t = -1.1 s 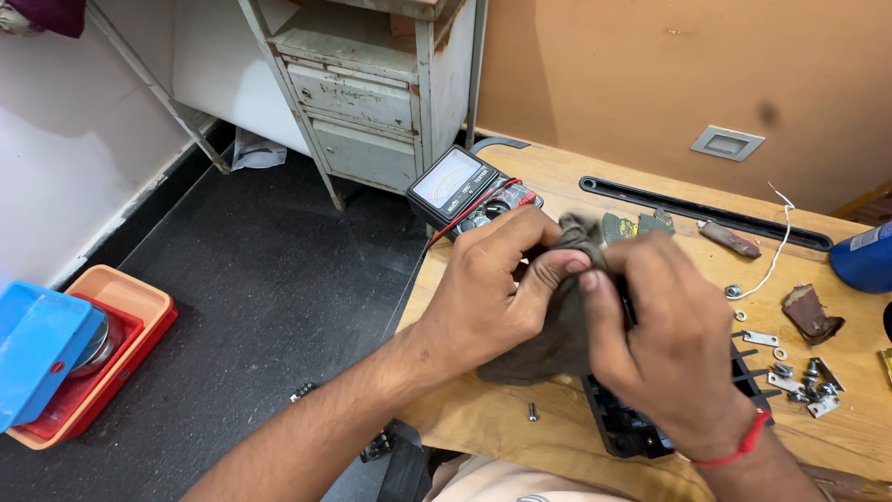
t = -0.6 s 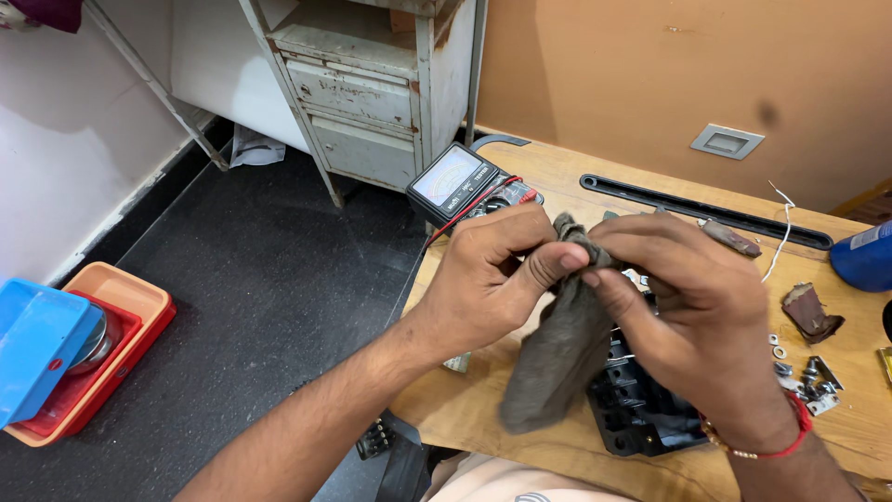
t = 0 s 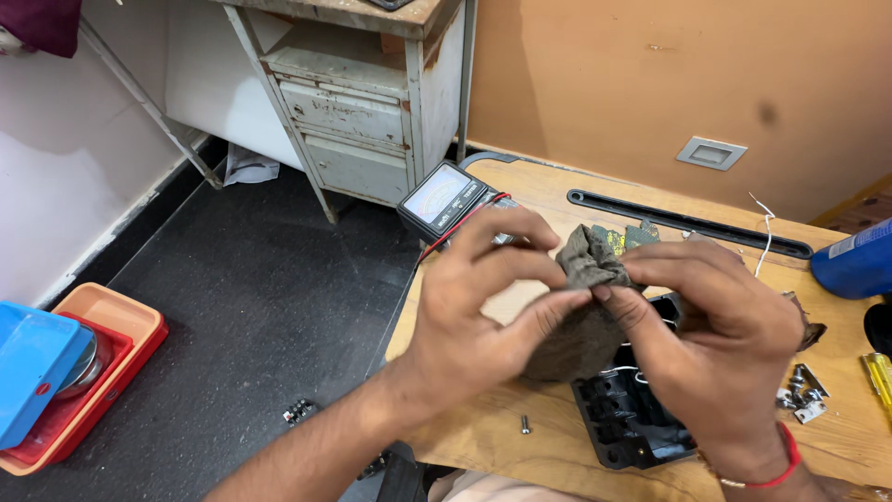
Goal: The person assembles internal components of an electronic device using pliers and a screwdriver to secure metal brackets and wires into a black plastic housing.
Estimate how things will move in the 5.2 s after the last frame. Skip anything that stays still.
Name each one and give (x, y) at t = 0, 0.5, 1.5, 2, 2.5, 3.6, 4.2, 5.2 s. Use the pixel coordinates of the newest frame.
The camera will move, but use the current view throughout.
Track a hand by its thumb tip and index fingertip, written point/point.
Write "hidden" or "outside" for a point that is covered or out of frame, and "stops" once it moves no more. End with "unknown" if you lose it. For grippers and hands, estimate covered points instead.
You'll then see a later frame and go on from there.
dark grey-brown cloth rag: (583, 310) (584, 309) (592, 307) (499, 304) (472, 346) (445, 319) stops
flat metal bracket with two holes: hidden hidden hidden (497, 230) (509, 285) hidden (571, 379) (570, 379)
black plastic housing with wires: (652, 388) (652, 388) (652, 388) (652, 388) (652, 388) (658, 370) (645, 374) (638, 381)
left hand: (576, 301)/(556, 282) (570, 298)/(567, 277) (568, 285)/(565, 307) (467, 229)/(486, 249) (492, 284)/(500, 298) (562, 388)/(561, 390) (542, 407)/(555, 378) (538, 422)/(535, 404)
right hand: (608, 289)/(627, 269) (611, 300)/(625, 298) (604, 320)/(619, 334) (513, 317)/(513, 288) (529, 416)/(510, 384) (666, 470)/(616, 323) (671, 470)/(613, 328) (668, 474)/(610, 330)

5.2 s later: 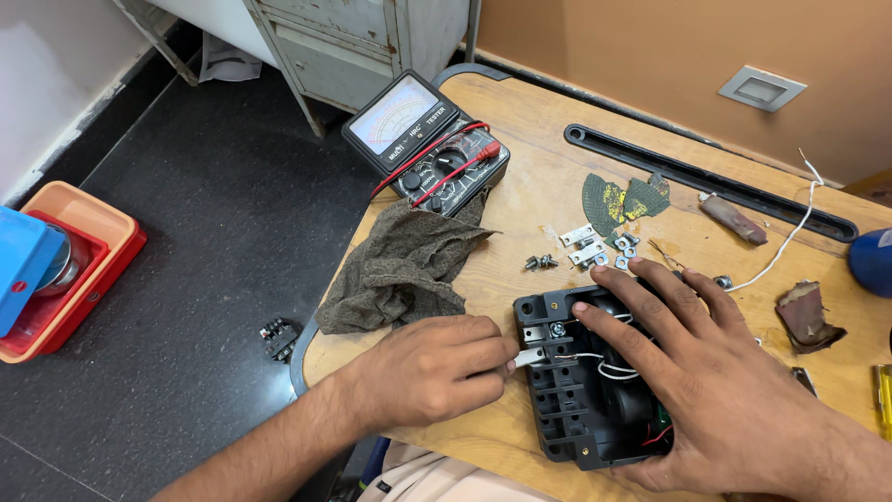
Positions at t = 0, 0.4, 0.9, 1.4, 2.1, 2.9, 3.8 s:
flat metal bracket with two holes: (527, 358) (532, 359) (553, 358) (559, 357) (545, 348) (548, 351) (562, 362)
black plastic housing with wires: (604, 375) (603, 378) (618, 376) (620, 372) (609, 370) (606, 374) (635, 380)
left hand: (482, 401)/(481, 382) (490, 395)/(486, 379) (525, 375)/(519, 353) (536, 368)/(520, 348) (521, 378)/(516, 339) (527, 366)/(517, 343) (521, 337)/(520, 324)
right hand: (620, 465)/(587, 306) (618, 459)/(588, 305) (613, 462)/(599, 303) (623, 456)/(597, 303) (592, 367)/(594, 351) (588, 366)/(592, 352) (674, 269)/(659, 256)

